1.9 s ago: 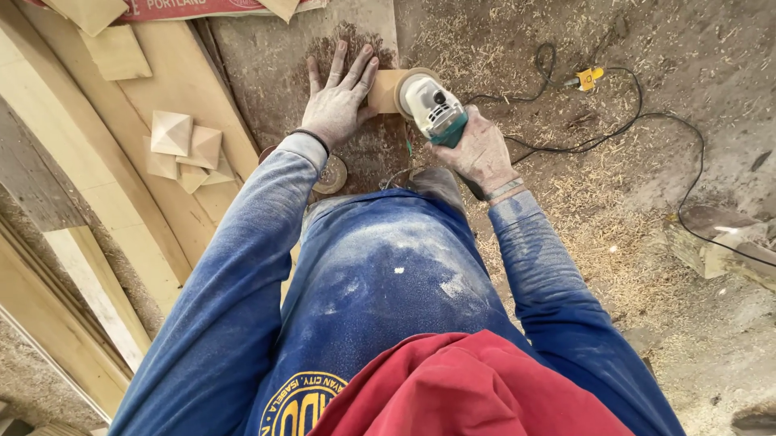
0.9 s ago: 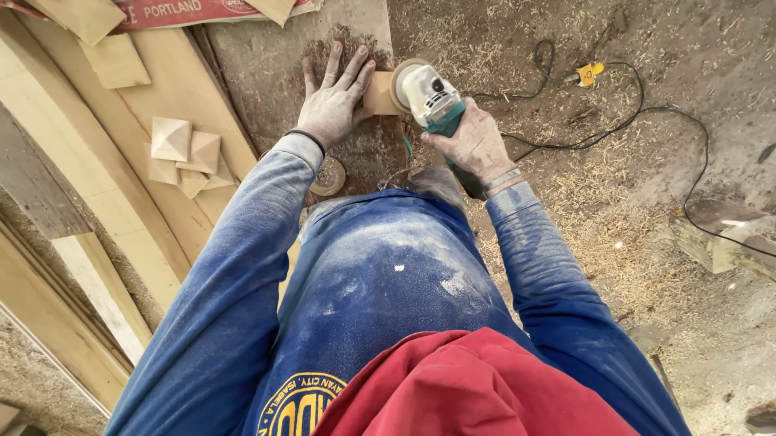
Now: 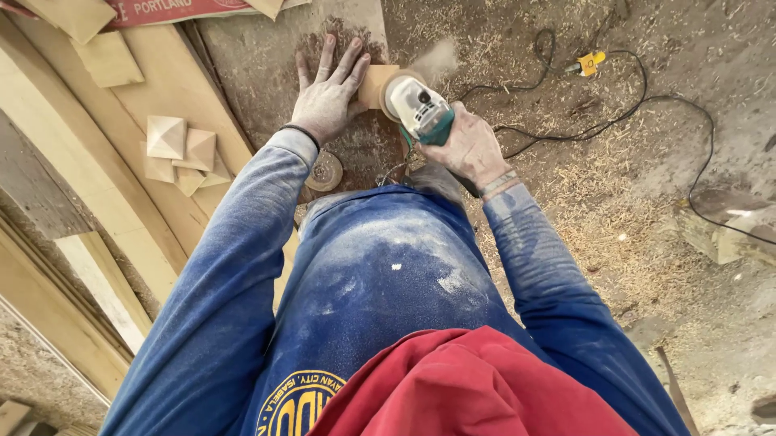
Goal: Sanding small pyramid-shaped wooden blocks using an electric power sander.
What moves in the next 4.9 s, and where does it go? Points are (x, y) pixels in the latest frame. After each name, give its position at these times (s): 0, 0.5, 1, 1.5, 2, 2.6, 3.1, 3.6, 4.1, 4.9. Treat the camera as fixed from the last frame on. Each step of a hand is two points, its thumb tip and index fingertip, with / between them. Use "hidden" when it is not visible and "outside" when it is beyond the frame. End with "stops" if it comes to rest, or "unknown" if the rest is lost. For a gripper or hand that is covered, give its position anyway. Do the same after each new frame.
teal and white electric sander: (421, 111) (435, 114) (430, 120) (455, 128) (444, 119) (427, 102) (425, 96) (422, 101) (423, 94) (438, 90)
left hand: (365, 109)/(367, 56) (366, 106)/(366, 56) (364, 108)/(367, 56) (379, 104)/(339, 68) (371, 118)/(349, 54) (364, 116)/(359, 59) stops
right hand: (417, 147)/(448, 121) (427, 151)/(457, 127) (426, 154)/(456, 129) (443, 164)/(471, 139) (436, 157)/(464, 135) (418, 136)/(450, 112) (417, 135)/(446, 108) (425, 136)/(452, 110) (420, 131)/(449, 104) (428, 131)/(458, 104)

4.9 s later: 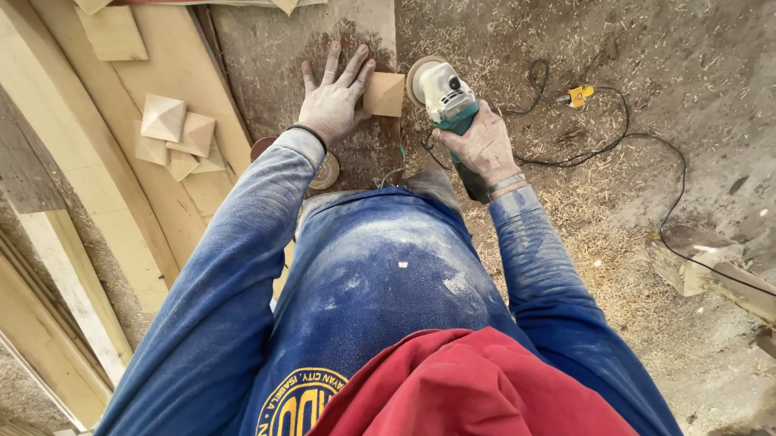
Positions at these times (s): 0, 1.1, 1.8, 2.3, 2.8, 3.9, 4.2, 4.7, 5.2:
teal and white electric sander: (447, 99) (428, 126) (461, 136) (460, 136) (460, 132) (435, 124) (418, 123) (461, 122) (458, 128)
pyramid-shaped wooden block: (384, 94) (383, 93) (377, 116) (376, 107) (374, 114) (379, 106) (374, 105) (368, 105) (377, 95)
left hand: (368, 115)/(373, 61) (368, 116)/(372, 61) (364, 134)/(371, 80) (371, 138)/(333, 94) (370, 125)/(348, 125) (373, 132)/(362, 84) (372, 130)/(363, 86) (378, 138)/(335, 114) (392, 126)/(357, 69)
right hand: (435, 137)/(464, 114) (421, 159)/(450, 139) (448, 168)/(474, 149) (446, 169)/(471, 146) (446, 166)/(473, 142) (426, 158)/(452, 133) (413, 159)/(442, 137) (446, 155)/(472, 133) (444, 159)/(469, 134)

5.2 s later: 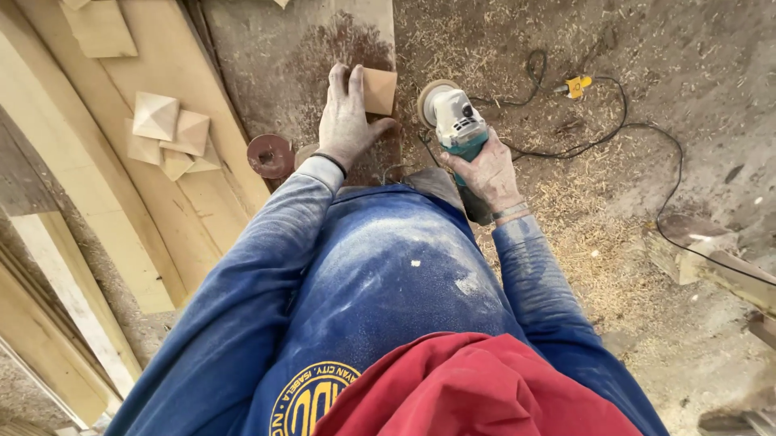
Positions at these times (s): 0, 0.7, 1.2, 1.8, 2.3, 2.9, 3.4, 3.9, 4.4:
teal and white electric sander: (458, 125) (418, 113) (417, 111) (517, 146) (569, 179) (566, 151) (536, 124) (549, 89) (556, 131)
pyramid-shaped wooden block: (377, 91) (373, 93) (372, 91) hidden hidden outside outside outside outside
left hand: (391, 122)/(356, 64) (366, 119)/(365, 61) (365, 118)/(363, 61) (310, 102)/(287, 56) (294, 108)/(257, 57) (280, 124)/(247, 87) (313, 79)/(300, 63) outside unknown
right hand: (444, 156)/(469, 131) (413, 149)/(442, 127) (413, 148)/(443, 124) (494, 166)/(511, 149) (550, 189)/(557, 179) (536, 163)/(546, 155) (511, 142)/(527, 128) (523, 105)/(531, 100) (533, 139)/(542, 134)

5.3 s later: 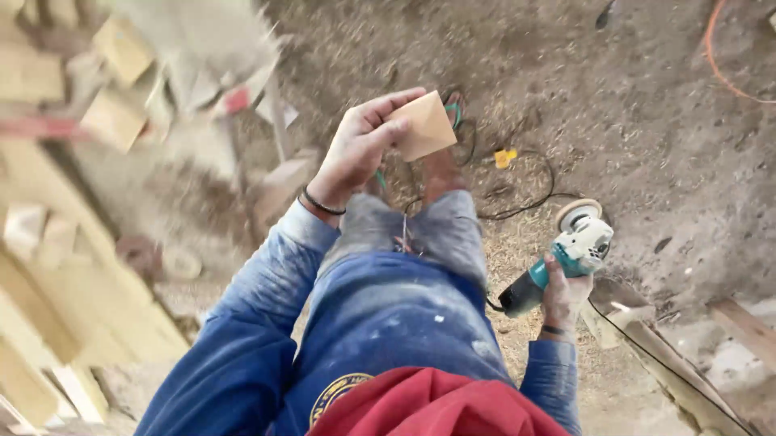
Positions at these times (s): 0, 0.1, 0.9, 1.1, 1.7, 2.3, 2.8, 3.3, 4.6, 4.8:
teal and white electric sander: (578, 248) (578, 265) (538, 291) (551, 290) (499, 252) (474, 226) (488, 230) (504, 243) (524, 251) (519, 252)
pyramid-shaped wooden block: (422, 126) (394, 148) (343, 148) (400, 172) (444, 185) (441, 186) (446, 189) (450, 186) (442, 188) (427, 208)
left hand: (406, 129)/(421, 100) (380, 143)/(389, 114) (332, 158)/(324, 159) (374, 186)/(359, 165) (425, 204)/(438, 161) (427, 206)/(437, 160) (429, 207)/(437, 163) (430, 213)/(433, 167) (430, 224)/(422, 176) (405, 213)/(414, 185)
right hand: (551, 265)/(571, 253) (550, 266)/(569, 253) (512, 304)/(528, 291) (523, 305)/(539, 293) (478, 274)/(507, 258) (455, 256)/(486, 236) (468, 257)/(499, 234) (478, 271)/(510, 252) (496, 273)/(523, 256) (492, 272)/(518, 256)

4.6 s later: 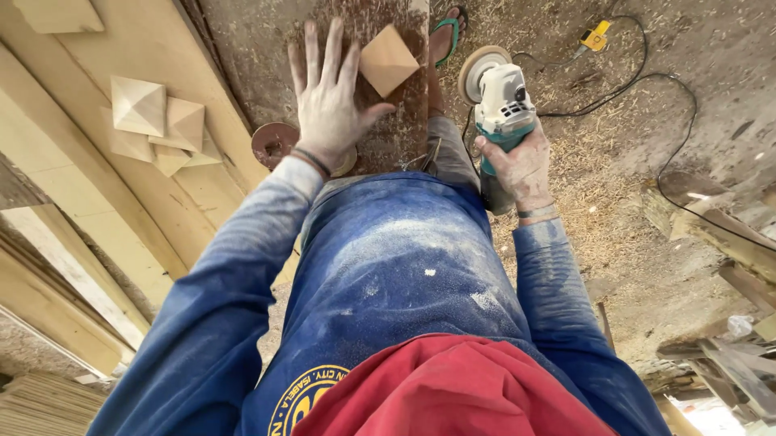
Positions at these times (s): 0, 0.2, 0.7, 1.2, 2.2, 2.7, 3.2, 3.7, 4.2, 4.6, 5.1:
teal and white electric sander: (503, 107) (498, 109) (484, 114) (461, 114) (499, 120) (513, 113) (535, 136) (542, 133) (453, 125) (405, 120) (439, 104)
pyramid-shaped wooden block: (388, 61) (379, 92) (413, 74) (410, 72) (421, 66) (125, 74) (126, 92) stops
pyramid-shaped wooden block: hidden hidden hidden hidden hidden hidden hidden outside (396, 68) (406, 55) (398, 65)
left hand: (389, 111)/(360, 51) (356, 107)/(352, 66) (395, 103)/(400, 27) (393, 97)/(407, 39) (387, 97)/(388, 39) (130, 117)/(65, 112) outside (102, 8)/(79, 4) (383, 88)/(384, 54) (385, 83)/(391, 43) (386, 89)/(390, 45)
right hand: (477, 142)/(504, 114) (472, 143)/(498, 115) (463, 150)/(497, 120) (445, 152)/(476, 118) (480, 157)/(502, 129) (490, 151)/(500, 119) (508, 173)/(524, 140) (515, 163)/(530, 131) (434, 173)/(470, 132) (397, 171)/(439, 126) (417, 158)/(462, 120)

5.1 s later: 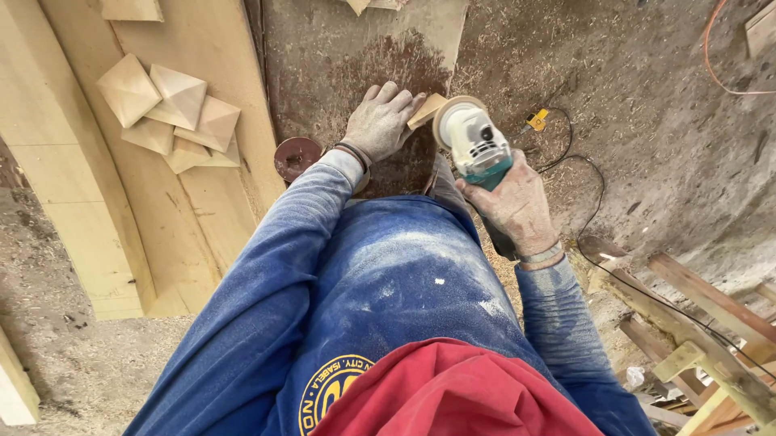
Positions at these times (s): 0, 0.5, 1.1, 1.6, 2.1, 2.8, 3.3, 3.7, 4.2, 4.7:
teal and white electric sander: (477, 145) (462, 149) (482, 142) (509, 149) (447, 151) (475, 136) (479, 131) (517, 135) (453, 145) (465, 133)
left hand: (411, 128)/(422, 93) (411, 125)/(423, 91) (411, 125)/(424, 90) (411, 122)/(419, 96) (411, 118)/(426, 78) (414, 120)/(428, 78) (412, 118)/(428, 78) (414, 114)/(426, 81) (414, 112)/(428, 72) (411, 113)/(424, 72)
right hand: (454, 187)/(490, 161) (446, 191)/(481, 159) (466, 182)/(501, 155) (484, 185)/(515, 163) (437, 191)/(471, 161) (453, 179)/(489, 152) (460, 172)/(498, 150) (491, 171)/(525, 154) (438, 185)/(472, 157) (450, 177)/(484, 147)

